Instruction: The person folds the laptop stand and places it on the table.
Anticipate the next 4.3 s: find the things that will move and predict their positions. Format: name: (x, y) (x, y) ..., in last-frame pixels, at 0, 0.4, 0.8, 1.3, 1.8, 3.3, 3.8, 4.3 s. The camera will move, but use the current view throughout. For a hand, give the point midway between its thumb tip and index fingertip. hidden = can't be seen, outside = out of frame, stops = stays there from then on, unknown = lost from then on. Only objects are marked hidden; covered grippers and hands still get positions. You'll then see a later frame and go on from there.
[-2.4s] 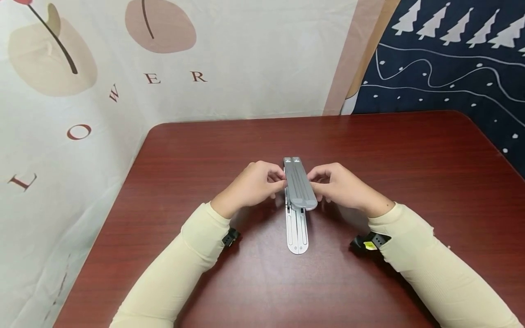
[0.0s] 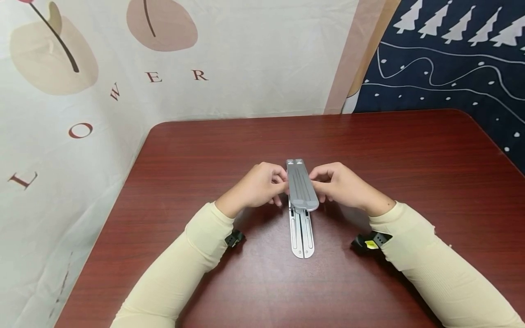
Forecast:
silver folding laptop stand: (301, 201) (301, 202) (302, 203) (302, 203) (302, 205) (301, 209) (300, 211) (300, 213)

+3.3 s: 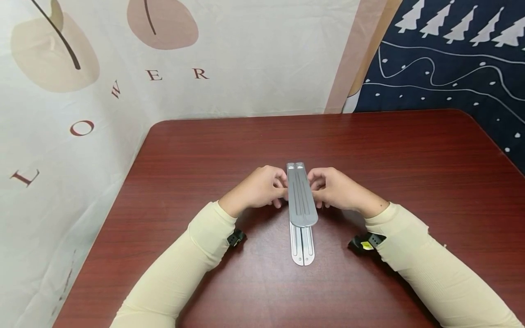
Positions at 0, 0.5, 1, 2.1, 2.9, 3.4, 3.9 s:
left hand: (281, 191) (280, 192) (280, 194) (281, 200) stops

